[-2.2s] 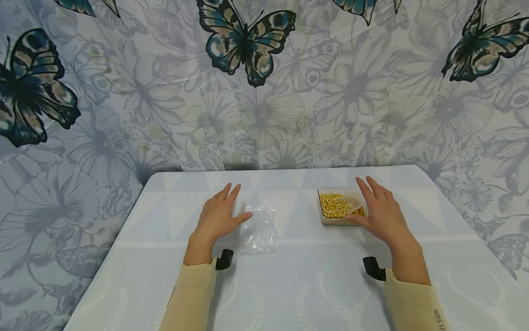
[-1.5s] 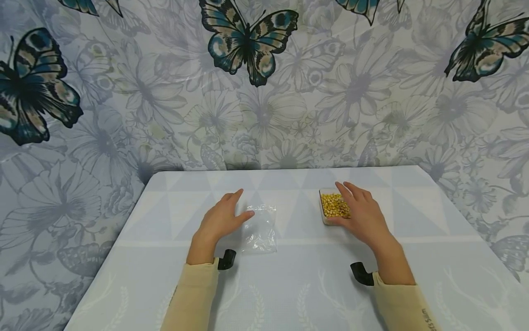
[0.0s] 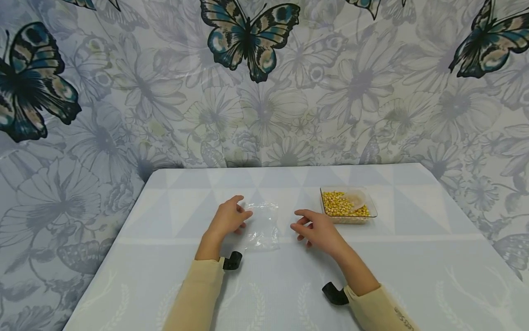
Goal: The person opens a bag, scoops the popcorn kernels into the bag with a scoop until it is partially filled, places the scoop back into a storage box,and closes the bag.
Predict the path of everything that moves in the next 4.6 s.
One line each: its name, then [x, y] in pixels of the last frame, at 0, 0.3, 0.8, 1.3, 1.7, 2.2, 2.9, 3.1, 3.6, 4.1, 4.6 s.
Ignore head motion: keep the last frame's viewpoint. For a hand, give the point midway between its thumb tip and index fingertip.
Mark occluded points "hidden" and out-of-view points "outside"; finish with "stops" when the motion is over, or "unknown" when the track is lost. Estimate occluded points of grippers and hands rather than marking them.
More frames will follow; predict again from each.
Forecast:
clear plastic zip bag: [261, 227] [265, 226] [272, 228] [275, 230] [278, 225] [282, 218] [285, 211] [286, 211] [291, 212] [294, 218] [294, 221]
left hand: [247, 206] [251, 207] [259, 210] [264, 212] [267, 211] [273, 209] [274, 200] [275, 199] [282, 200] [291, 208] [292, 210]
right hand: [293, 222] [288, 228] [286, 230] [285, 237] [290, 229] [293, 222] [298, 226] [299, 228] [308, 206] [307, 212] [305, 217]

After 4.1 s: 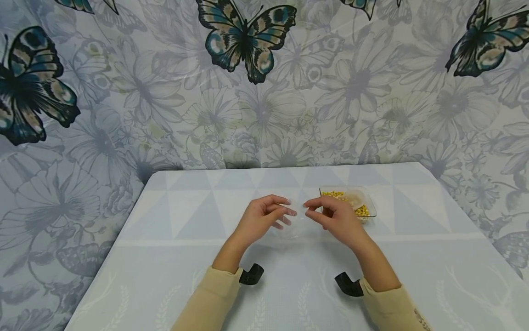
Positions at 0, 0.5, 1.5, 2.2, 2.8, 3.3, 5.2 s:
right hand: [306, 211] [304, 217] [306, 209] [301, 212] [300, 210] [296, 214] [297, 219]

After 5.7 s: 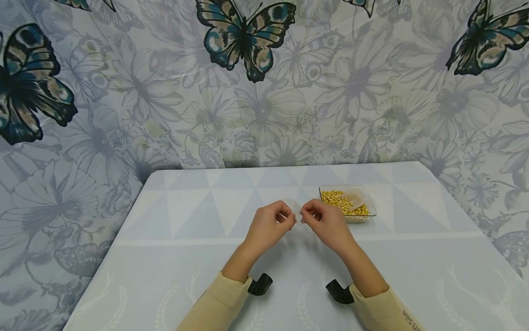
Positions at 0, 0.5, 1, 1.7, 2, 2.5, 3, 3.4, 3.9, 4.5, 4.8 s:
left hand: [294, 219] [286, 221] [285, 221] [290, 213] [291, 204] [302, 216] [301, 220] [297, 222] [295, 215] [292, 209] [292, 209]
right hand: [302, 214] [312, 210] [314, 210] [309, 212] [306, 213] [301, 216] [301, 215] [303, 212] [301, 213] [304, 214] [303, 220]

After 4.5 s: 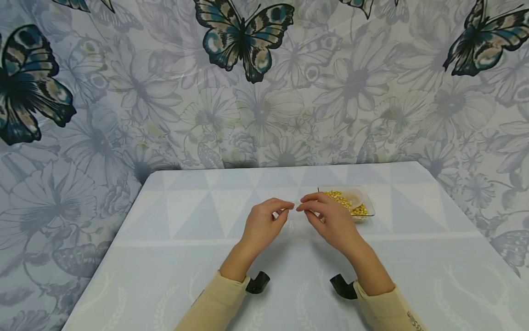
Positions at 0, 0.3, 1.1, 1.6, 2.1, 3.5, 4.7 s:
left hand: [291, 210] [290, 209] [288, 209] [287, 215] [289, 216] [283, 208] [278, 205]
right hand: [303, 214] [302, 220] [299, 222] [297, 214] [296, 215] [311, 202] [397, 180]

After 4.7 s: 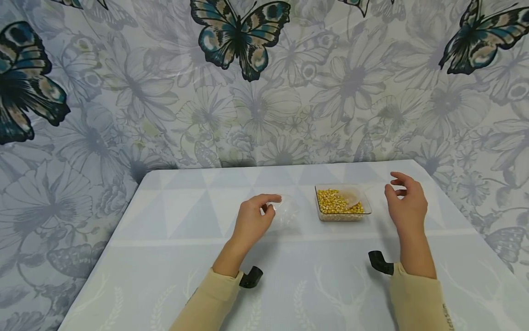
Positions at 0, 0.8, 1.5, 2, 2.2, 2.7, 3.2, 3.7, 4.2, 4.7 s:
clear plastic zip bag: [285, 215] [284, 214] [284, 214] [285, 215] [285, 215] [284, 215] [279, 213] [272, 210] [269, 209] [267, 209]
clear storage box of popcorn kernels: [342, 203] [342, 203] [342, 203] [342, 203] [341, 204] [337, 205] [328, 207] [322, 208] [317, 209] [313, 210]
left hand: [275, 204] [274, 203] [274, 204] [274, 204] [274, 204] [273, 203] [269, 201] [261, 199] [258, 197] [255, 197]
right hand: [394, 178] [373, 186] [367, 194] [365, 195] [364, 196] [359, 198] [350, 200] [343, 201] [339, 200] [335, 202]

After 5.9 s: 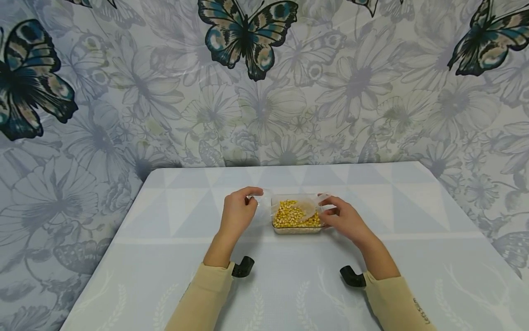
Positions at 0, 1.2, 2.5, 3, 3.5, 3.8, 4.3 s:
right hand: [319, 208] [316, 208] [320, 202] [320, 205] [329, 201] [334, 198] [335, 198]

